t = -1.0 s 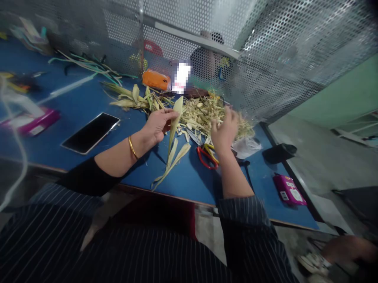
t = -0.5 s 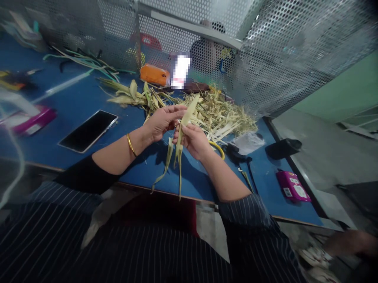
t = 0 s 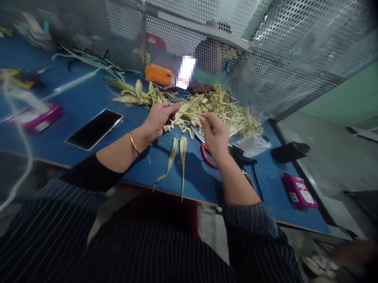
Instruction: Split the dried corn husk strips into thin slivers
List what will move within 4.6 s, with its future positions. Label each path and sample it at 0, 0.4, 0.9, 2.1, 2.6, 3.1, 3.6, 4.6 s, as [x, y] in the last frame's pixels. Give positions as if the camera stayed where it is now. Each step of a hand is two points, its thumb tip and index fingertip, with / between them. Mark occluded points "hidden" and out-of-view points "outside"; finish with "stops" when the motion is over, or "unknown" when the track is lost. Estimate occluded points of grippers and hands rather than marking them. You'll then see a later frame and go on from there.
long pale corn husk strip: [190, 116] [198, 129] [200, 131] [177, 164] stops
wide pale corn husk: hidden [177, 113] [177, 113] [188, 92] [217, 123] [219, 117] [214, 121] [209, 123]
left hand: [184, 105]/[178, 112] [194, 128]/[190, 139] [198, 132]/[197, 141] [173, 108]/[171, 111] [193, 132]/[189, 136] [201, 138]/[192, 142] [167, 111]/[167, 114] [167, 113]/[170, 116]
right hand: [200, 119]/[198, 123] [206, 127]/[207, 131] [213, 119]/[208, 125] [194, 133]/[197, 143] [201, 129]/[202, 133] [202, 131]/[204, 135] [211, 129]/[209, 132] [209, 131]/[206, 134]

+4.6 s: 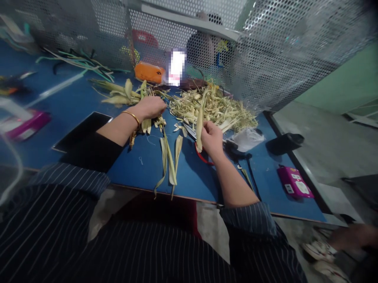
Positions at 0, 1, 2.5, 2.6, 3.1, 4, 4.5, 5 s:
wide pale corn husk: [200, 119] [178, 115] [197, 84] [188, 83] [170, 93] [185, 123] [185, 122] [191, 125]
narrow yellowish corn husk: [162, 101] [137, 58] [150, 76] [146, 77] hidden hidden hidden hidden
left hand: [159, 112]/[162, 115] [162, 83]/[175, 84] [164, 101]/[161, 104] [159, 99]/[156, 100] [173, 106]/[172, 103] [180, 126]/[178, 125] [183, 125]/[178, 124] [189, 129]/[186, 129]
right hand: [201, 128]/[199, 131] [180, 116]/[180, 123] [190, 106]/[192, 111] [187, 107]/[189, 113] [182, 117]/[185, 122] [193, 126]/[193, 127] [196, 124]/[194, 125] [189, 124]/[191, 127]

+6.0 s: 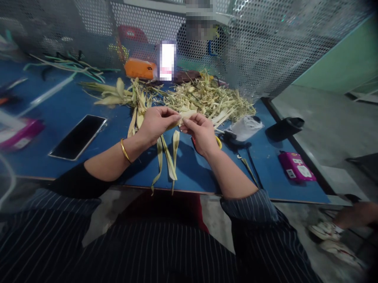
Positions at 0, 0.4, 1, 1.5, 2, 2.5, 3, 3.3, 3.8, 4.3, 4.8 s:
scissors with red and yellow handles: [214, 142] [214, 142] [214, 142] [214, 142] [214, 142] [214, 142] [214, 142] [214, 142] [214, 142] [197, 137] [196, 141]
wide pale corn husk: [184, 116] [183, 119] [184, 113] [184, 114] [171, 107] [110, 68] [164, 92] [181, 116] [186, 118] [175, 113] [166, 98]
long thin corn husk sliver: hidden hidden hidden hidden hidden [240, 189] [205, 94] stops
left hand: [183, 117]/[180, 119] [185, 120]/[181, 120] [186, 119]/[180, 122] [184, 118]/[178, 124] [170, 104]/[164, 110] [116, 63]/[114, 83] [163, 97]/[159, 103] [177, 118]/[174, 123] [181, 118]/[180, 121] [170, 112]/[168, 118] [162, 101]/[164, 104]
right hand: [182, 120]/[186, 122] [175, 124]/[179, 125] [180, 119]/[184, 124] [179, 120]/[182, 127] [188, 134]/[189, 135] [281, 173]/[258, 154] [223, 106]/[238, 91] [192, 115]/[192, 115] [197, 113]/[195, 118] [209, 146]/[203, 132] [189, 150]/[191, 133]

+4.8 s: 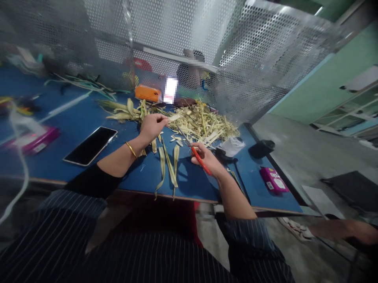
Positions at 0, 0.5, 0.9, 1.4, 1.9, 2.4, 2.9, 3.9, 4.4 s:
wide pale corn husk: [172, 119] [175, 127] [173, 124] [178, 130] [179, 134] [178, 134] [178, 136] [178, 135] [175, 134]
left hand: [168, 120]/[169, 123] [175, 127]/[174, 131] [171, 124]/[173, 127] [176, 132]/[177, 129] [178, 135]/[177, 136] [177, 136]/[176, 140] [176, 136]/[176, 138] [176, 136]/[176, 139] [174, 133]/[173, 136]
right hand: [189, 160]/[190, 147] [184, 151]/[185, 149] [195, 155]/[200, 148] [179, 135]/[179, 134] [181, 134]/[181, 135] [180, 135]/[180, 136] [180, 136]/[179, 137] [180, 136]/[179, 136] [181, 146]/[178, 146]

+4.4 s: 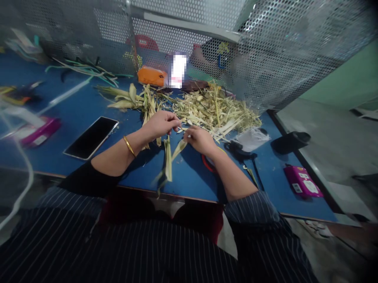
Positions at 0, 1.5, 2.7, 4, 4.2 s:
tapered corn husk strip: [177, 152] [183, 126] [180, 134] [154, 112] [160, 123]
long pale corn husk strip: [169, 163] [169, 163] [169, 163] [178, 100] [167, 111]
left hand: [181, 124]/[180, 128] [187, 122]/[181, 131] [191, 128]/[190, 135] [151, 92]/[157, 96] [158, 99]/[163, 101]
right hand: [189, 138]/[185, 139] [195, 123]/[195, 125] [191, 126]/[192, 121] [190, 129]/[190, 132] [182, 138]/[183, 141]

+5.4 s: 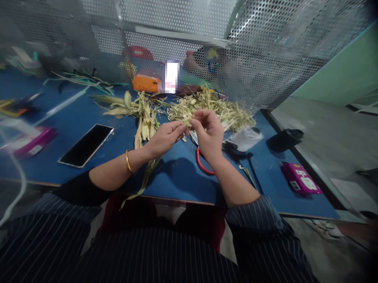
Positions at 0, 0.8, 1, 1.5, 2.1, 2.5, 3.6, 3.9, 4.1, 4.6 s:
corn husk strip with a curly tail: [145, 179] [145, 175] [144, 159] [194, 124] hidden hidden hidden hidden hidden hidden
long pale corn husk strip: [186, 124] [147, 113] [145, 112] [191, 121] [201, 120] [197, 120] [197, 85] [180, 98] [168, 105] [163, 117]
left hand: [189, 125]/[188, 136] [157, 96]/[155, 104] [164, 101]/[162, 111] [189, 123]/[185, 133] [195, 125]/[193, 135] [191, 127]/[186, 137] [124, 42]/[149, 72] unknown
right hand: [193, 119]/[192, 117] [159, 156]/[156, 157] [168, 149]/[166, 151] [191, 128]/[193, 129] [198, 124]/[196, 119] [196, 125]/[191, 115] [211, 116]/[208, 126] [194, 125]/[191, 133] [183, 131]/[180, 140] [171, 141]/[170, 149]

